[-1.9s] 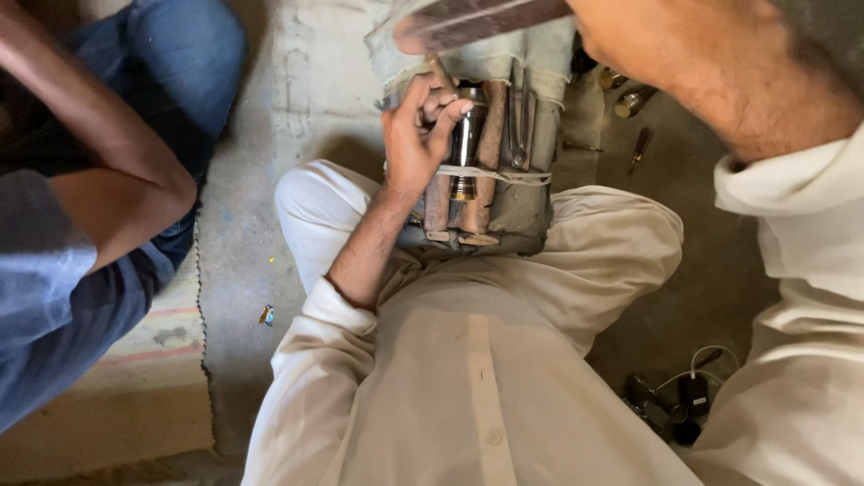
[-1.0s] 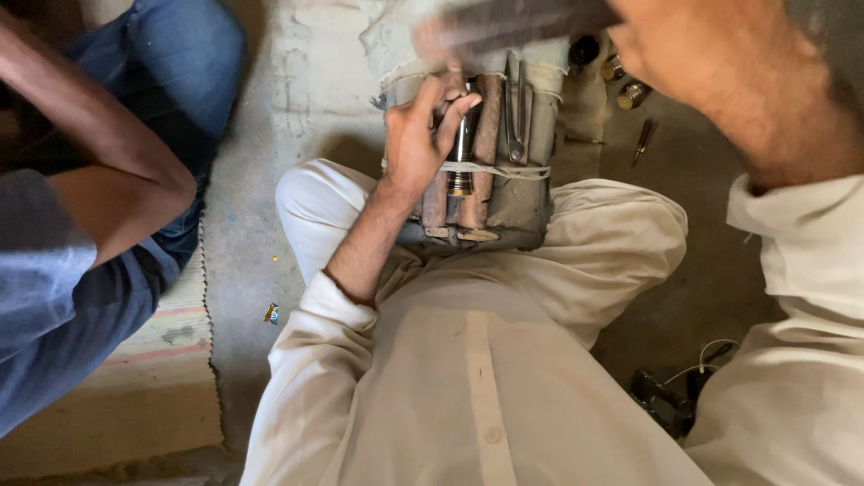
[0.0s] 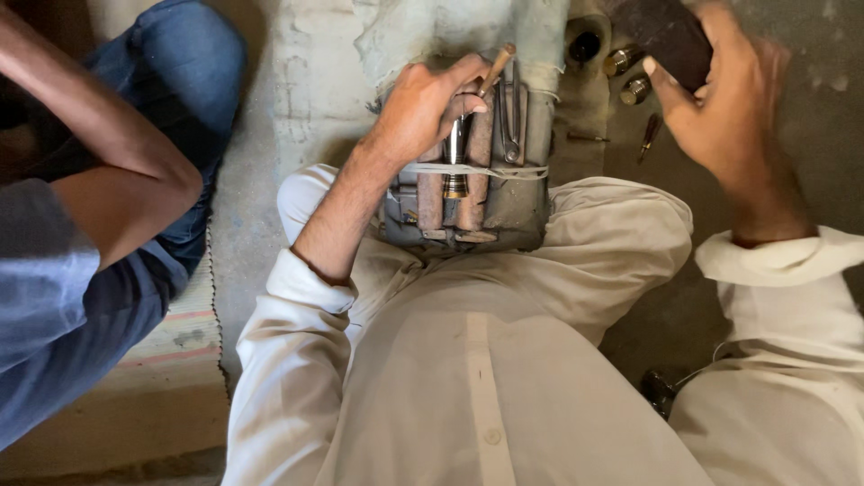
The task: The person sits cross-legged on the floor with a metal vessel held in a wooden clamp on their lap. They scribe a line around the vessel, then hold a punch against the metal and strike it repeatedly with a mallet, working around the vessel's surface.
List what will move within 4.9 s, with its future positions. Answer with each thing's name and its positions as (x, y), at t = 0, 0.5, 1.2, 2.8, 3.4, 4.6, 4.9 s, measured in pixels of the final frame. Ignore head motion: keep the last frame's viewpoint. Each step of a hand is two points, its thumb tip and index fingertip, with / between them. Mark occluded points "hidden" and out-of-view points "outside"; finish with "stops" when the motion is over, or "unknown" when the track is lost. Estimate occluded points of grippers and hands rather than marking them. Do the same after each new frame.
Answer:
dark flat wooden mallet: (671, 38) (658, 63) (609, 12) outside (670, 36) (493, 63) (564, 83)
slim brown punch: (494, 73) (511, 89) (462, 70) (461, 76) (511, 81) (420, 66) (476, 65)
left hand: (492, 105)/(487, 69) (494, 112)/(507, 75) (463, 95)/(461, 67) (472, 99)/(463, 77) (501, 106)/(508, 78) (441, 105)/(433, 75) (480, 100)/(474, 67)
right hand: (648, 63)/(680, 22) (640, 104)/(659, 82) (610, 34)/outside (642, 27)/outside (658, 84)/(679, 47) (463, 101)/(468, 77) (532, 90)/(527, 69)

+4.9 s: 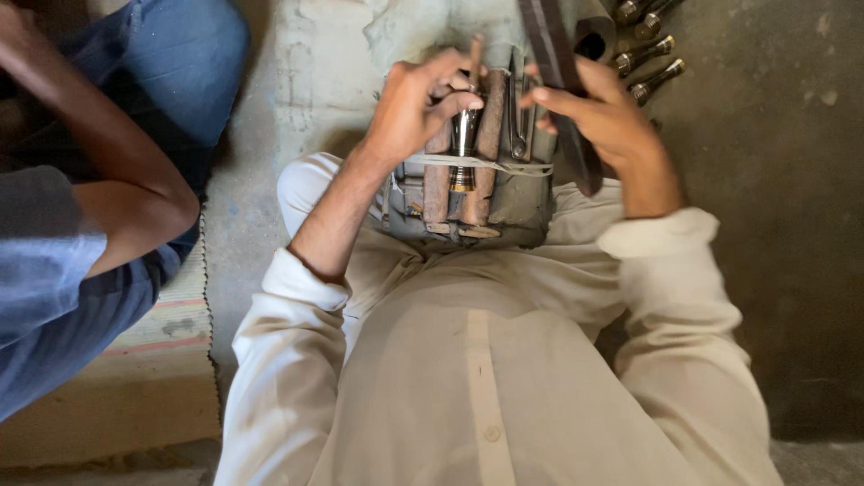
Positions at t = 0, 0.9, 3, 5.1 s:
dark flat wooden mallet: (562, 88) (644, 76) (626, 22) hidden
slim brown punch: (475, 66) (493, 93) (481, 83) (441, 82)
left hand: (478, 101)/(473, 68) (460, 111)/(482, 89) (483, 104)/(481, 77) (470, 102)/(452, 89)
right hand: (530, 94)/(526, 72) (650, 101)/(654, 64) (662, 39)/outside unknown

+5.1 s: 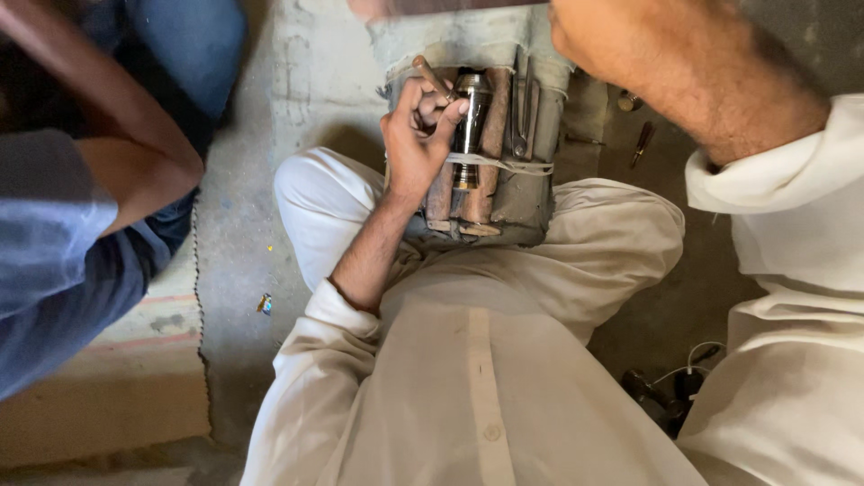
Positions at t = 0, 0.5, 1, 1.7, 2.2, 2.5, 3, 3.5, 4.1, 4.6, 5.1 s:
dark flat wooden mallet: hidden hidden (541, 23) (493, 76) (528, 166) (519, 177) (523, 186) (535, 174) (496, 80) (484, 68) (555, 130)
slim brown punch: (435, 80) (434, 85) (385, 91) (358, 112) (344, 124) (348, 126) (355, 129) (364, 133) (356, 119) (365, 78) (484, 76)
shiny metal vase: (470, 131) (470, 131) (470, 131) (457, 126) (451, 131) stops
left hand: (463, 101)/(445, 87) (463, 102)/(443, 100) (417, 110)/(406, 100) (416, 156)/(412, 138) (348, 126)/(361, 116) (377, 127)/(380, 112) (383, 119)/(385, 104) (383, 130)/(383, 116) (362, 132)/(366, 114) (391, 115)/(388, 84) (467, 103)/(472, 73)

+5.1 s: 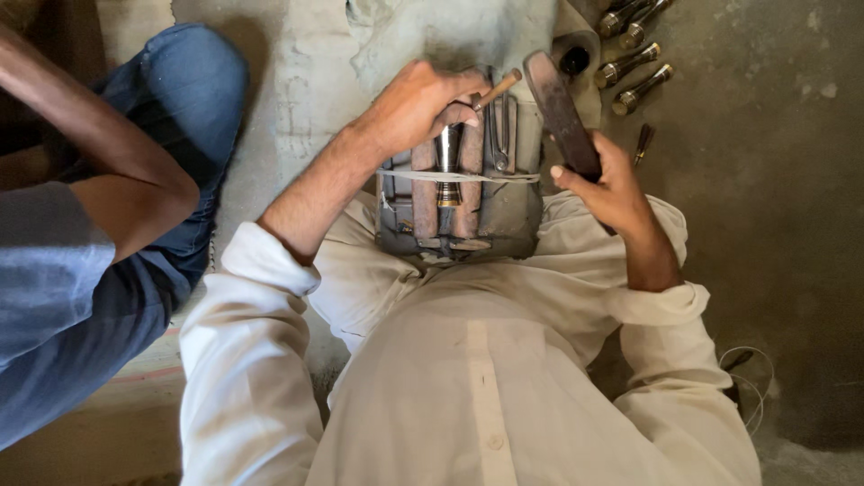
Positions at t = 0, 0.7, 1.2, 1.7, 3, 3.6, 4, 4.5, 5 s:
dark flat wooden mallet: (572, 138) (617, 122) (629, 123) (590, 114) (619, 53) (577, 43) (632, 53) (650, 80) (637, 113)
slim brown punch: (495, 92) (505, 105) (497, 90) (438, 102) (476, 98) (454, 107) (486, 101) (509, 109) (493, 102)
left hand: (480, 119)/(483, 90) (483, 125)/(494, 100) (482, 113)/(488, 92) (463, 125)/(448, 105) (481, 125)/(473, 96) (471, 128)/(456, 110) (487, 126)/(482, 95) (488, 133)/(506, 104) (487, 127)/(484, 107)
right hand: (554, 167)/(560, 138) (615, 147)/(631, 102) (618, 154)/(634, 119) (576, 157)/(576, 125) (634, 81)/(620, 33) (613, 64)/(598, 22) (636, 81)/(630, 37) (632, 122)/(654, 84) (632, 138)/(648, 113)

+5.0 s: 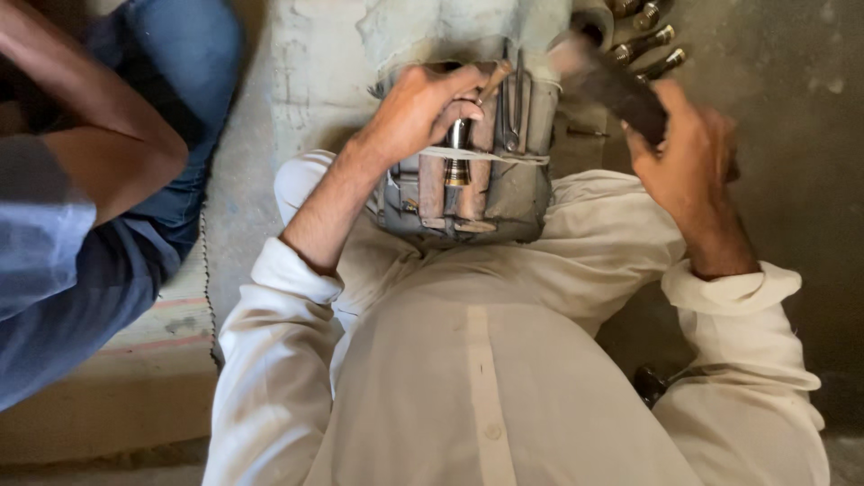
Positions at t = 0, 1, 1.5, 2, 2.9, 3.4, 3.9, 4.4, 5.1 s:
dark flat wooden mallet: (635, 103) (592, 5) (536, 18) (483, 30) (575, 12) (603, 29) (641, 47) (612, 93) (641, 99)
slim brown punch: (491, 84) (452, 75) (442, 89) (439, 100) (441, 83) (472, 79) (485, 80) (508, 83) (506, 87)
left hand: (484, 110)/(482, 88) (466, 103)/(456, 78) (467, 106)/(452, 96) (468, 108)/(446, 113) (462, 95)/(444, 87) (478, 98)/(461, 79) (483, 103)/(469, 87) (490, 106)/(508, 73) (485, 110)/(496, 81)
right hand: (628, 127)/(645, 102) (604, 29)/outside unknown

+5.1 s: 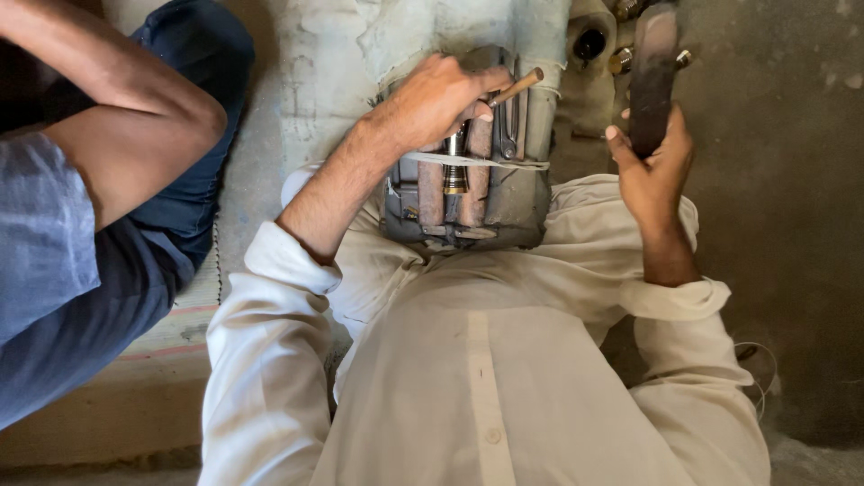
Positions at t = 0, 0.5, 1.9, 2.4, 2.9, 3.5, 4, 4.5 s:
dark flat wooden mallet: (652, 97) (620, 115) hidden (605, 81) (625, 92) (658, 18) outside (544, 3)
slim brown punch: (514, 89) (509, 91) (448, 85) (483, 75) (494, 87) (471, 78) (452, 79) (408, 89)
left hand: (493, 113)/(504, 84) (491, 109)/(502, 77) (464, 104)/(447, 97) (484, 100)/(485, 77) (478, 111)/(484, 88) (476, 105)/(478, 77) (472, 105)/(458, 85) (441, 100)/(427, 87)

